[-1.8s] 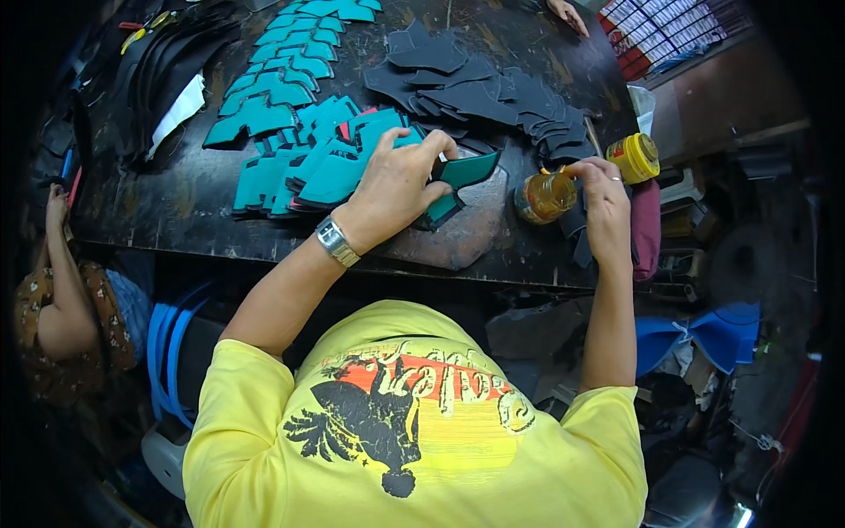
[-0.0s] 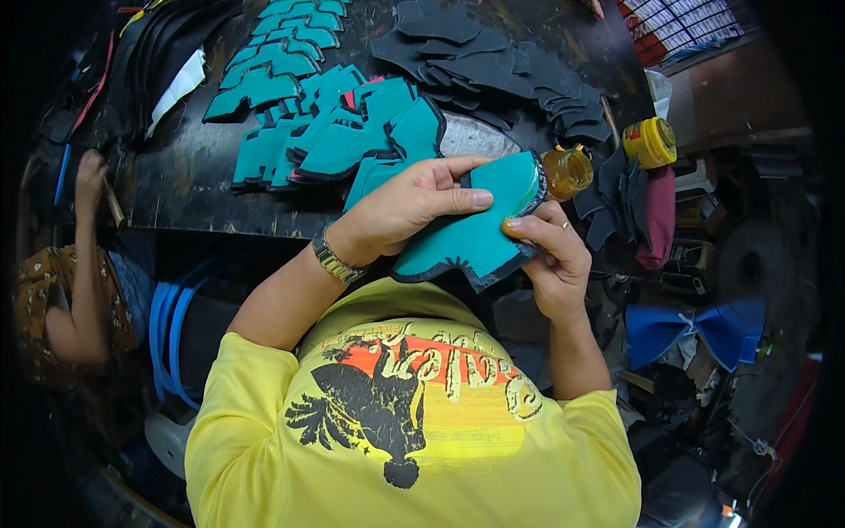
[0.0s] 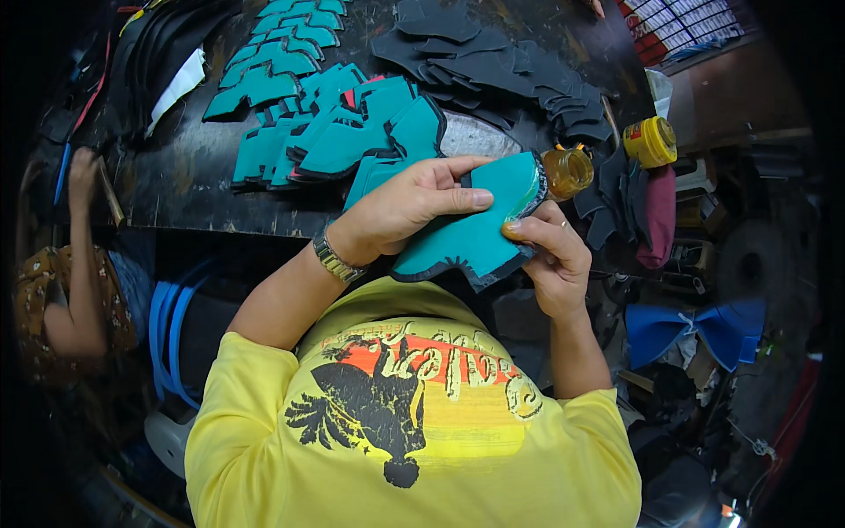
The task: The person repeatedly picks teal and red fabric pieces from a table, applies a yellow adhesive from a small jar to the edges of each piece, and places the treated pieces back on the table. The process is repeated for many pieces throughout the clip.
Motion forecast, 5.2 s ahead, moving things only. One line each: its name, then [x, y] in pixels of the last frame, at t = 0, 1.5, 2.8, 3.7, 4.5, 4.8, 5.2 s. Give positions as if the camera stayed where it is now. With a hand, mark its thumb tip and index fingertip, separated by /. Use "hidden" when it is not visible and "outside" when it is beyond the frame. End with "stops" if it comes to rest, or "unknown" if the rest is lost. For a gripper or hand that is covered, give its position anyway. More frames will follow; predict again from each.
teal fabric piece with black edge: [473, 227] [432, 220] [462, 178] [472, 169] outside outside outside
left hand: [490, 192]/[512, 172] [434, 254]/[450, 252] [467, 209]/[484, 205] [469, 182]/[480, 187] outside outside outside
right hand: [513, 250]/[505, 224] [578, 215]/[569, 190] [512, 218]/[500, 179] [520, 249]/[485, 242] [513, 218]/[519, 185] stops

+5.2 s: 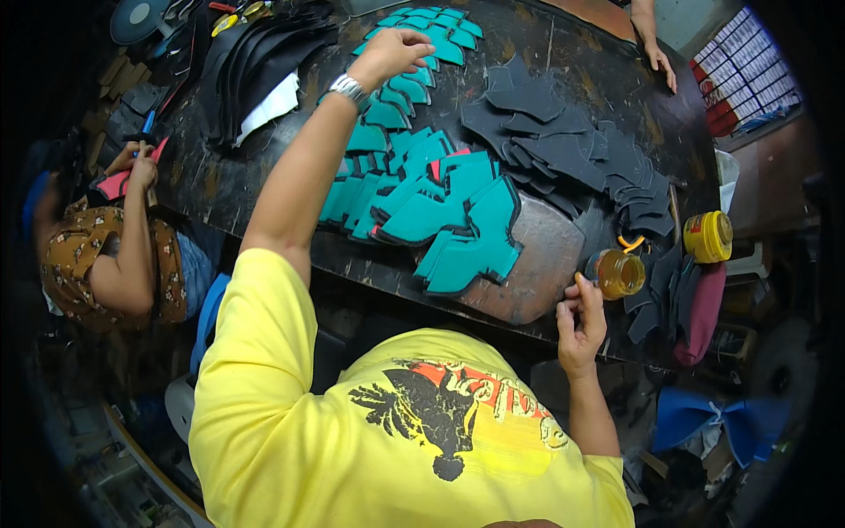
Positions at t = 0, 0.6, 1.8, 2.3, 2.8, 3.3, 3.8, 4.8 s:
teal fabric piece with black edge: [483, 247] [483, 247] [501, 232] [521, 302] [517, 323] [508, 318] [513, 295] [524, 260]
left hand: [435, 50]/[431, 48] [199, 527]/[570, 295] [505, 244]/[513, 184] [539, 284]/[544, 273] [542, 292]/[552, 289] [537, 273]/[553, 276] [513, 261]/[528, 250] [512, 283]/[523, 263]
right hand: [561, 307]/[576, 276] [655, 326]/[653, 289] [638, 292]/[647, 270] [607, 323]/[600, 295] [579, 315]/[571, 282] [543, 336]/[527, 319] [596, 323]/[585, 306] [555, 318]/[570, 272]

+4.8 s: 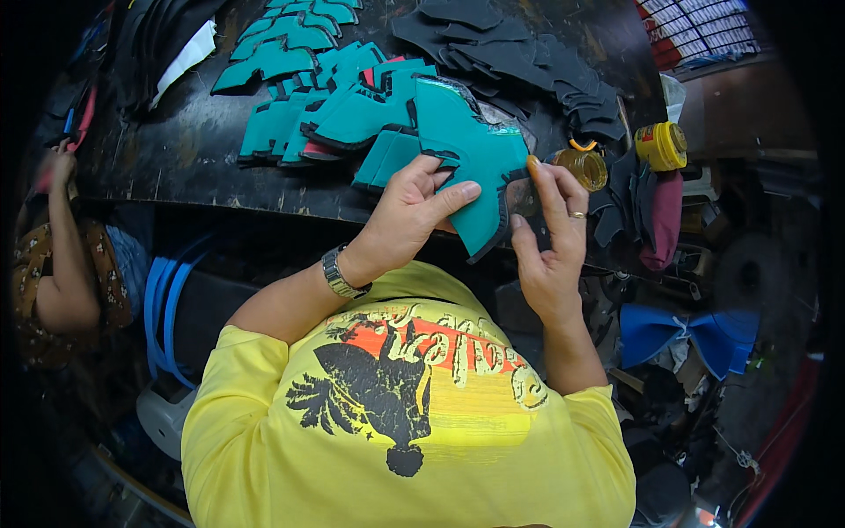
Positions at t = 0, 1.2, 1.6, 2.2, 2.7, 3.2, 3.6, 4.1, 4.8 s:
teal fabric piece with black edge: [481, 156] [487, 142] outside outside hidden hidden hidden hidden hidden
teal fabric piece with black edge: [393, 154] [393, 154] [393, 154] [393, 154] [393, 154] [393, 154] [449, 134] [483, 141] [495, 214]
left hand: [470, 184]/[477, 164] [482, 154]/[490, 148] outside outside outside [491, 141]/[475, 77] [452, 161]/[448, 91] [484, 160]/[493, 107] [519, 189]/[529, 167]
right hand: [522, 221]/[533, 165] [501, 254]/[475, 242] [486, 223]/[517, 178] [481, 227]/[514, 177] [480, 222]/[510, 175] [611, 192]/[604, 172] [574, 165]/[582, 161] [594, 218]/[595, 191] [557, 211]/[553, 171]

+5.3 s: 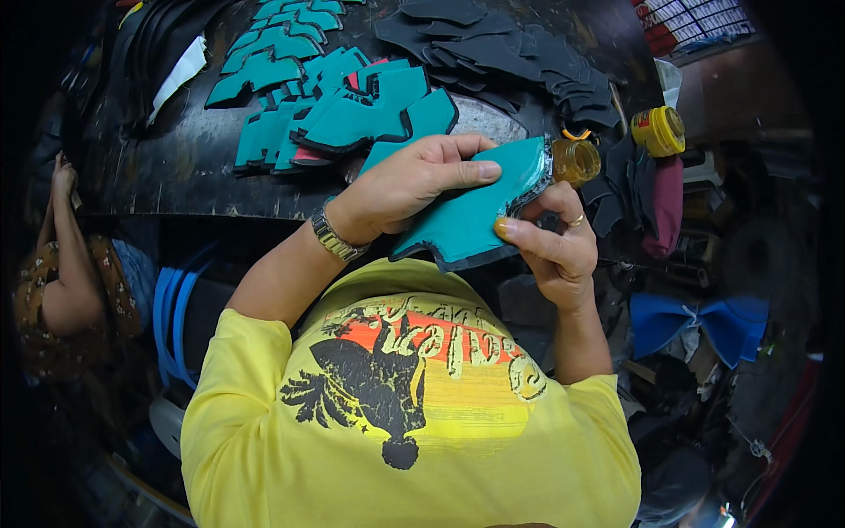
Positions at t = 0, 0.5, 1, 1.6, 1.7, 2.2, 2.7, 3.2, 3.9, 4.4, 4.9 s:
teal fabric piece with black edge: [473, 211] [460, 218] [440, 165] [449, 164] [448, 162] [460, 147] [306, 9] [315, 3] hidden hidden hidden
teal fabric piece with black edge: [416, 132] [416, 132] [416, 132] [416, 132] [416, 132] [416, 132] [416, 132] [416, 132] [439, 143] [475, 191] [485, 225]
left hand: [494, 162]/[511, 163] [449, 243]/[461, 196] [453, 212]/[457, 215] [462, 207]/[480, 197] [460, 202]/[480, 191] [459, 169]/[476, 168] [308, 16]/[310, 17] outside/[306, 6] [442, 163]/[441, 93] [493, 182]/[493, 155] [506, 202]/[517, 180]
right hand: [505, 241]/[495, 228] [595, 193]/[592, 162] [573, 203]/[567, 163] [506, 213]/[487, 168] [503, 215]/[483, 179] [507, 236]/[478, 231] [477, 222]/[483, 191] [483, 227]/[499, 183] [566, 155]/[575, 154] [597, 192]/[601, 166] [549, 199]/[537, 151]

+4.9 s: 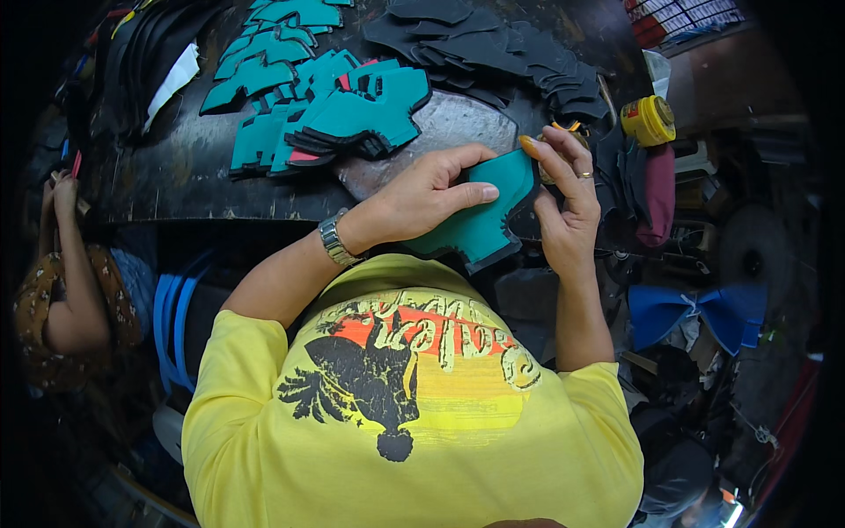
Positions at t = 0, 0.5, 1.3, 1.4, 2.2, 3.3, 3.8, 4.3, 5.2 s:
teal fabric piece with black edge: [475, 215] [467, 205] [443, 228] [439, 225] [463, 149] [442, 88] [283, 9] [290, 24] hidden
teal fabric piece with black edge: [376, 108] [376, 108] [376, 108] [376, 108] [376, 108] [376, 108] [376, 108] [376, 108] [396, 100]
left hand: [497, 194]/[507, 173] [488, 163]/[502, 159] [434, 254]/[454, 224] [433, 256]/[452, 229] [462, 178]/[482, 169] [437, 115]/[454, 116] [290, 19]/[278, 21] [288, 26]/[286, 32] [406, 131]/[390, 73]
right hand: [540, 190]/[526, 143] [516, 222]/[500, 191] [592, 182]/[583, 163] [591, 180]/[582, 163] [513, 198]/[510, 149] [497, 231]/[476, 222] [486, 199]/[485, 174] [483, 203]/[482, 174] [567, 146]/[568, 141]

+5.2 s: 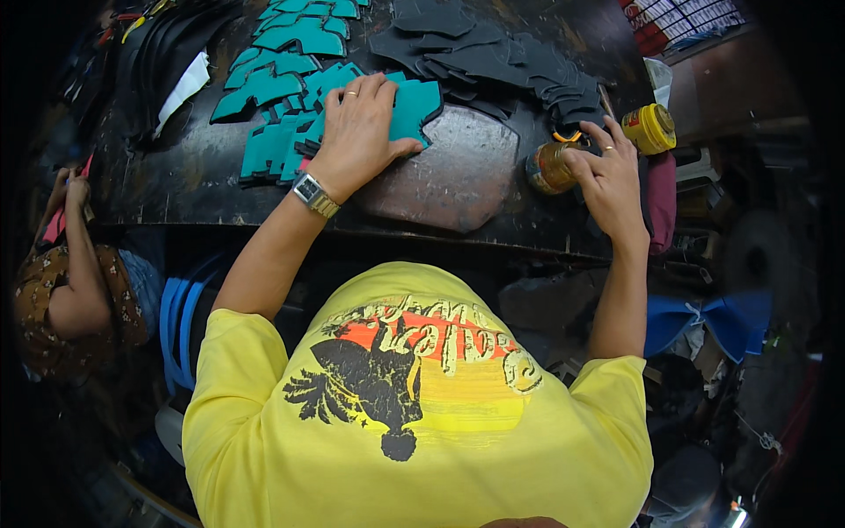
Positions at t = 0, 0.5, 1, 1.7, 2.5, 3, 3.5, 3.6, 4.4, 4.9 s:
teal fabric piece with black edge: [400, 112] [456, 155] [478, 211] [466, 198] [453, 193] [445, 206] [452, 153] [449, 154] [440, 128] [278, 49]
left hand: [411, 142]/[395, 85] [465, 155]/[462, 131] [491, 199]/[502, 174] [478, 175]/[495, 157] [463, 185]/[474, 169] [440, 238]/[454, 230] [456, 183]/[475, 174] [455, 183]/[474, 176] [451, 144]/[467, 144] [285, 61]/[284, 55]
right hand: [568, 156]/[569, 150] [592, 175]/[593, 154] [547, 200]/[534, 158] [511, 227]/[495, 195] [589, 191]/[588, 167] [594, 180]/[584, 163] [514, 203]/[507, 151] [503, 208]/[500, 155] [492, 233]/[456, 227] [480, 206]/[481, 175]

